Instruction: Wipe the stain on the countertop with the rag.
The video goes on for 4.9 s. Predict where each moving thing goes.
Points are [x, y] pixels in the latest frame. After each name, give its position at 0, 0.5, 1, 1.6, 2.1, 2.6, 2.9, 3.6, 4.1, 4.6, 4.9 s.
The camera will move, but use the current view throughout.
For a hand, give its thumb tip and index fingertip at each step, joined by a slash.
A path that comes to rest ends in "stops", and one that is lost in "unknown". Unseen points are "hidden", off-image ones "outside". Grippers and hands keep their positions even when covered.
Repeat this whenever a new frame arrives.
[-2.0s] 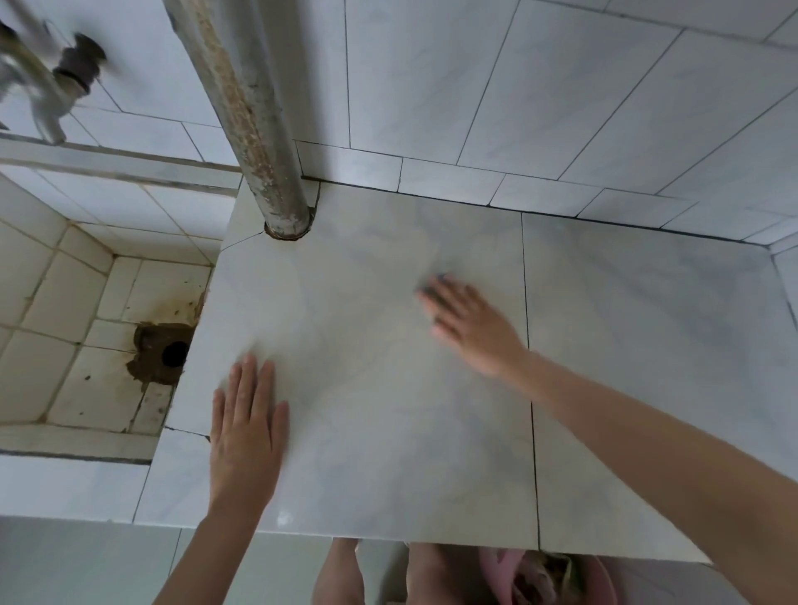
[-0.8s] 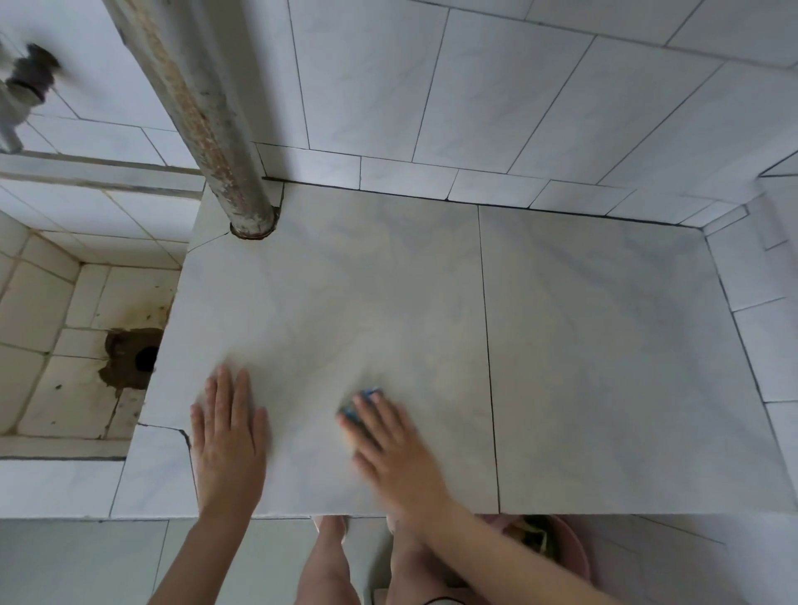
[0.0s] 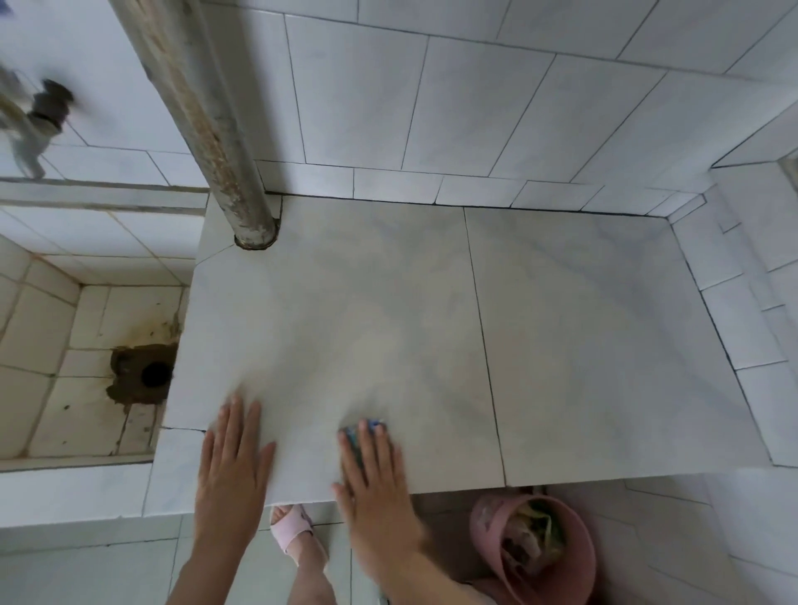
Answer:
blue and yellow zigzag rag: [363, 435] [490, 431] [326, 452] [319, 377] [209, 357] [219, 323] [228, 381] [193, 385] [196, 249] [194, 280] [186, 433]
left hand: [272, 440]/[251, 403] [243, 464]/[236, 423] [236, 466]/[233, 423] [178, 474]/[174, 426] [91, 470]/[41, 433] [89, 464]/[38, 435] [87, 464]/[41, 435] [85, 460]/[44, 435] [83, 456]/[44, 435] [81, 458]/[45, 434] [79, 461]/[43, 436]
right hand: [342, 472]/[350, 437] [475, 458]/[485, 423] [299, 483]/[315, 442] [300, 407]/[311, 371] [197, 386]/[201, 358] [208, 354]/[215, 324] [233, 418]/[221, 388] [194, 417]/[184, 387] [182, 273]/[188, 236] [193, 304]/[183, 275] [188, 469]/[173, 433]

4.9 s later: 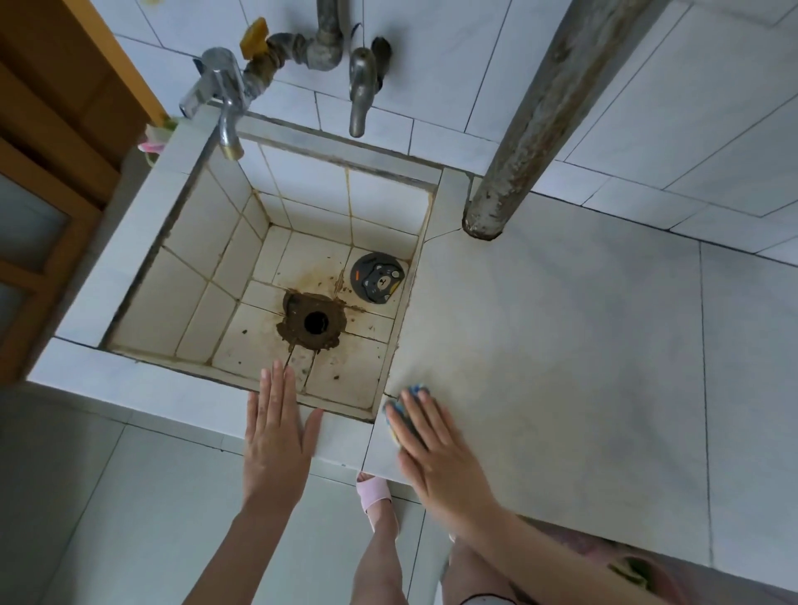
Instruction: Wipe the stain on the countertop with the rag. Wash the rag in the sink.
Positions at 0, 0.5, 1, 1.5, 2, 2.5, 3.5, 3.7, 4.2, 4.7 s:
blue and yellow zigzag rag: [405, 407] [314, 415] [327, 356] [305, 344] [240, 256] [218, 190] [231, 188] [240, 194] [252, 206] [261, 206]
chrome faucet lever handle: [204, 82] [204, 82] [204, 82] [204, 82] [204, 82] [219, 87] [249, 107] stops
left hand: [317, 405]/[285, 370] [260, 413]/[230, 374] [277, 357]/[287, 337] [277, 327]/[280, 323] [214, 239]/[219, 240] [197, 170]/[205, 168] [212, 167]/[221, 164] [218, 172]/[230, 168] [229, 189]/[239, 184] [241, 185]/[248, 180]
right hand: [407, 442]/[393, 403] [322, 466]/[299, 412] [330, 354]/[320, 349] [359, 333]/[347, 329] [281, 197]/[276, 188] [171, 100]/[226, 55] [214, 129]/[262, 80] [288, 199]/[297, 177] [280, 194]/[282, 196] [294, 205]/[293, 203]

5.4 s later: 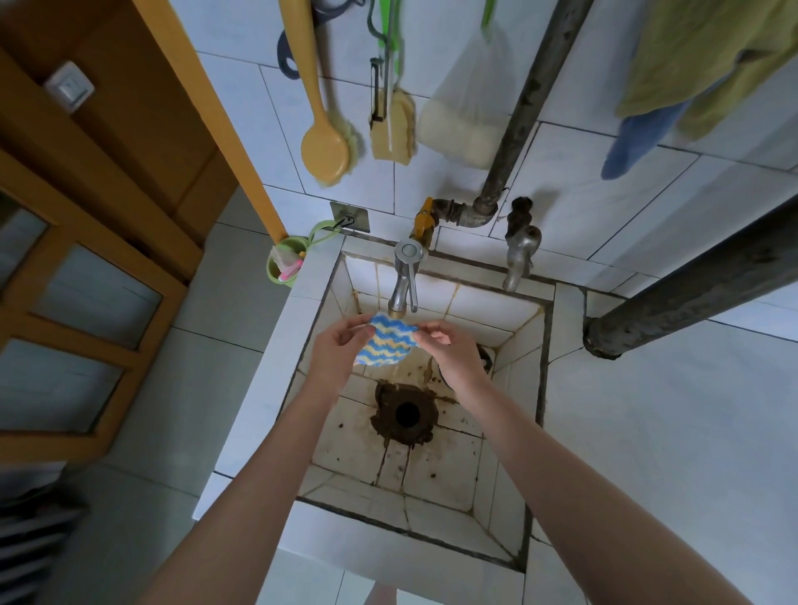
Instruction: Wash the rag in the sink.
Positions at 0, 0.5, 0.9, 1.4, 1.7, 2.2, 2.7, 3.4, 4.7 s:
blue and yellow zigzag rag: [385, 341] [409, 333] [406, 335] [391, 336] [384, 329] [371, 329] [382, 324] [396, 318] [418, 316]
left hand: [370, 329]/[373, 317] [391, 318]/[395, 316] [387, 324]/[392, 316] [370, 319]/[373, 308] [362, 314]/[365, 304] [348, 314]/[352, 306] [359, 309]/[362, 301] [372, 305]/[375, 296] [397, 314]/[394, 297]
right hand: [414, 334]/[411, 329] [441, 326]/[435, 320] [435, 327]/[431, 320] [418, 318]/[413, 319] [415, 312]/[409, 314] [397, 323]/[396, 316] [410, 316]/[408, 308] [422, 306]/[421, 298] [438, 306]/[439, 298]

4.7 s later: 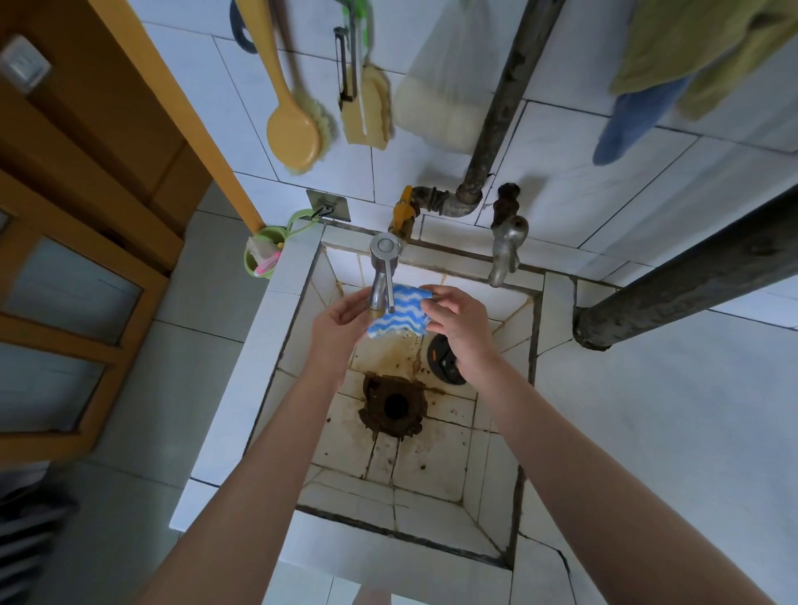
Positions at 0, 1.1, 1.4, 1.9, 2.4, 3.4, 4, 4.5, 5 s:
blue and yellow zigzag rag: [400, 312] [404, 318] [386, 332] [353, 337] [345, 340] [362, 338] [363, 345] stops
left hand: [378, 310]/[375, 292] [379, 314]/[377, 297] [363, 327]/[363, 314] [325, 337]/[325, 325] [315, 340]/[316, 329] [350, 326]/[354, 320] [342, 333]/[353, 329] stops
right hand: [421, 301]/[422, 292] [428, 310]/[426, 300] [403, 322]/[400, 308] [373, 319]/[370, 317] [373, 318]/[368, 316] [394, 317]/[388, 313] [379, 323]/[375, 319] stops

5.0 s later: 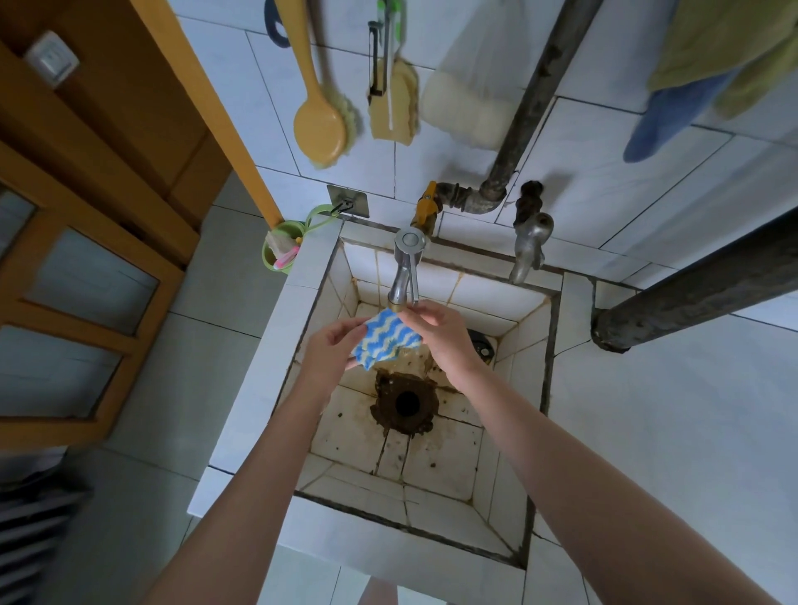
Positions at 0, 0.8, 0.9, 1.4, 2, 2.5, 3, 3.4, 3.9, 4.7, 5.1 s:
blue and yellow zigzag rag: [385, 338] [417, 323] [419, 321] [423, 315] [415, 314] [374, 315] [365, 314] [363, 316] [387, 307] [403, 297] [399, 303]
left hand: [362, 327]/[370, 319] [385, 313]/[392, 310] [384, 312]/[391, 309] [393, 309]/[397, 297] [404, 327]/[395, 309] [359, 314]/[356, 312] [358, 320]/[348, 306] [353, 322]/[344, 308] [380, 314]/[370, 300] [386, 307]/[380, 291] [384, 311]/[378, 296]
right hand: [401, 314]/[397, 313] [436, 299]/[430, 298] [440, 297]/[435, 297] [449, 296]/[445, 296] [432, 292]/[430, 294] [392, 312]/[393, 297] [381, 304]/[387, 295] [382, 300]/[385, 296] [410, 299]/[409, 285] [426, 291]/[425, 279] [423, 295]/[422, 280]

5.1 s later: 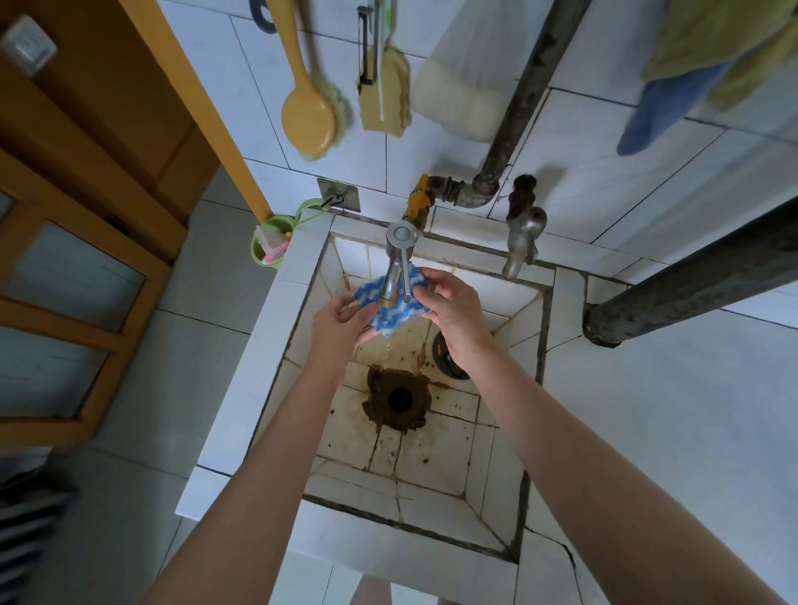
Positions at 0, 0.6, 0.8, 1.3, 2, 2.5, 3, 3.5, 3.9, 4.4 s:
blue and yellow zigzag rag: [391, 298] [410, 291] [409, 291] [405, 294] [366, 327] [362, 313] [369, 317] [380, 336] [383, 335] [399, 324]
left hand: [375, 307]/[370, 292] [392, 303]/[388, 285] [395, 312]/[388, 303] [388, 316]/[376, 296] [344, 326]/[350, 323] [338, 315]/[342, 309] [345, 315]/[353, 313] [368, 332]/[367, 329] [371, 329]/[372, 317] [385, 324]/[384, 310]
right hand: [415, 291]/[414, 275] [428, 285]/[428, 273] [419, 283]/[421, 270] [422, 288]/[423, 278] [381, 319]/[380, 309] [380, 305]/[380, 289] [388, 306]/[386, 290] [391, 325]/[393, 321] [389, 314]/[387, 304] [415, 307]/[414, 301]

